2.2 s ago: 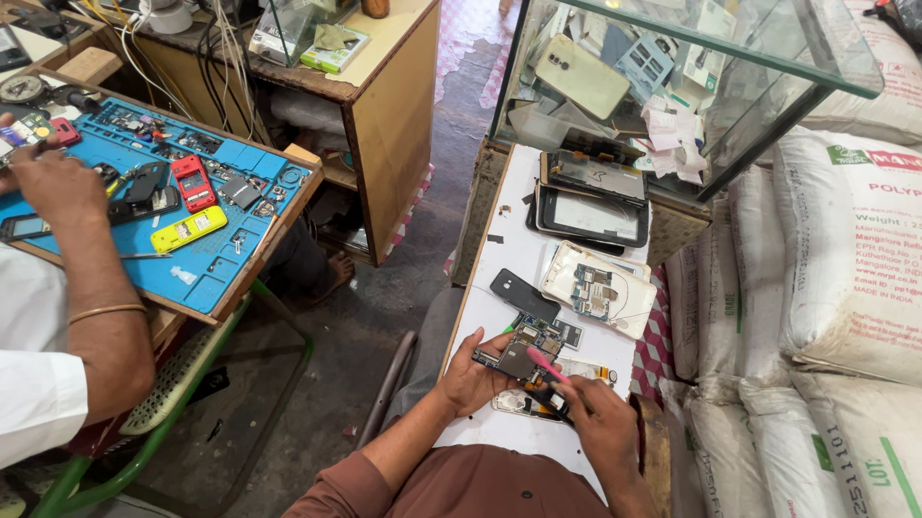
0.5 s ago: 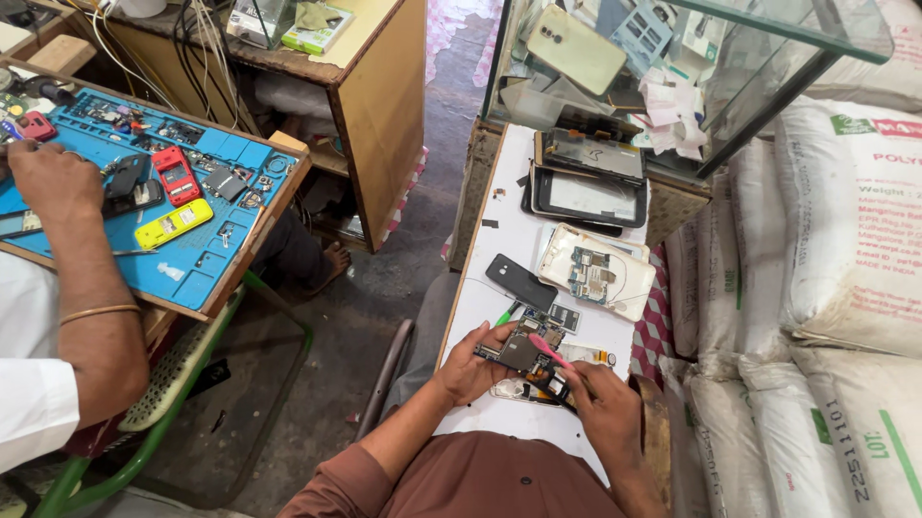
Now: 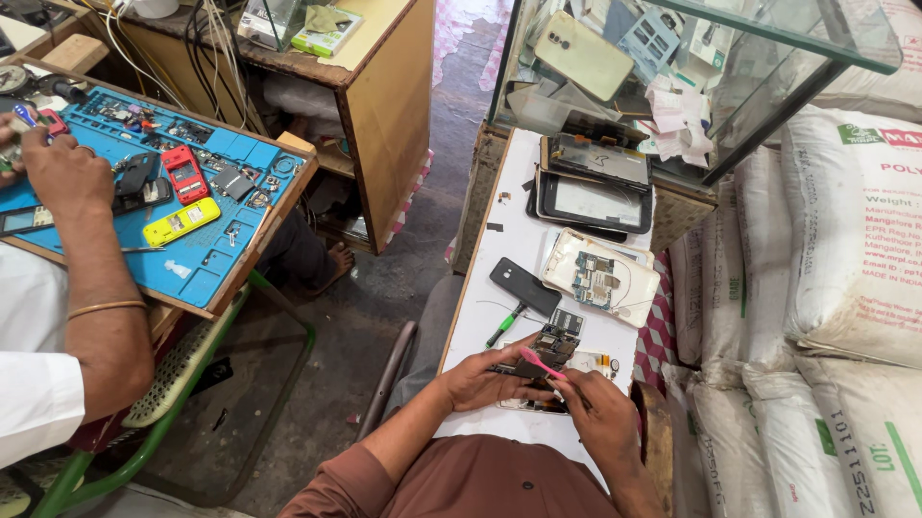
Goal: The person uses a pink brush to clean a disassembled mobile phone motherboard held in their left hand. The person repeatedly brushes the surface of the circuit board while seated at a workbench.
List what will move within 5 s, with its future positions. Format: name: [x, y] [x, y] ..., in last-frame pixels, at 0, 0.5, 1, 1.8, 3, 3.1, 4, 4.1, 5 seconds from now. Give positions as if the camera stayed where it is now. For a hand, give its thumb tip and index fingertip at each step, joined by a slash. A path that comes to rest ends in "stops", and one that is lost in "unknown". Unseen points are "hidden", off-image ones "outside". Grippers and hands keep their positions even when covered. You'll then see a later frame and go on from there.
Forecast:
pink brush: [545, 368] [545, 368] [542, 369] [542, 368] [556, 366] [568, 360] [569, 360] [557, 364] [563, 366]
left hand: [513, 344]/[550, 334] [502, 356]/[552, 335] [502, 359]/[553, 335] [502, 349]/[552, 336] [504, 344]/[545, 329] [503, 344]/[544, 328] [505, 344]/[545, 329] [504, 345]/[545, 328] [504, 354]/[547, 335]
right hand: [558, 385]/[563, 370] [557, 386]/[562, 374] [554, 386]/[559, 375] [556, 386]/[558, 374] [569, 385]/[575, 373] stops

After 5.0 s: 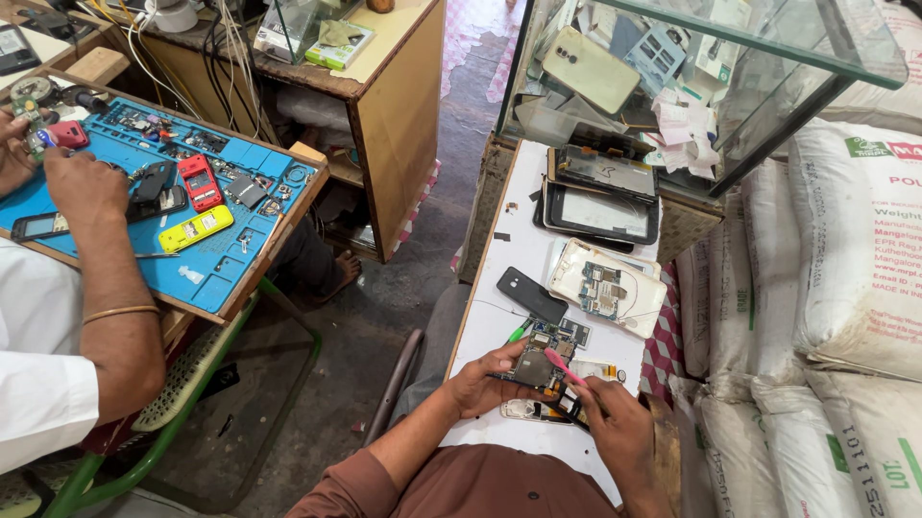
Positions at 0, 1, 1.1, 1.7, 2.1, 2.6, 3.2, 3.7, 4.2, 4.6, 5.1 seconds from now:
left hand: [509, 360]/[552, 341] [497, 347]/[547, 333] [499, 356]/[551, 338] [514, 347]/[545, 364] [516, 350]/[541, 345] [515, 357]/[534, 353] [513, 341]/[550, 358] [516, 343]/[546, 356] [523, 353]/[547, 333] stops
right hand: [579, 391]/[586, 381] [585, 386]/[588, 378] [586, 385]/[592, 380] [570, 391]/[576, 380] [574, 391]/[579, 383] [574, 391]/[580, 380] [572, 393]/[577, 382] [571, 389]/[577, 382] [574, 384]/[581, 378] [563, 387]/[570, 377] [562, 385]/[567, 378]

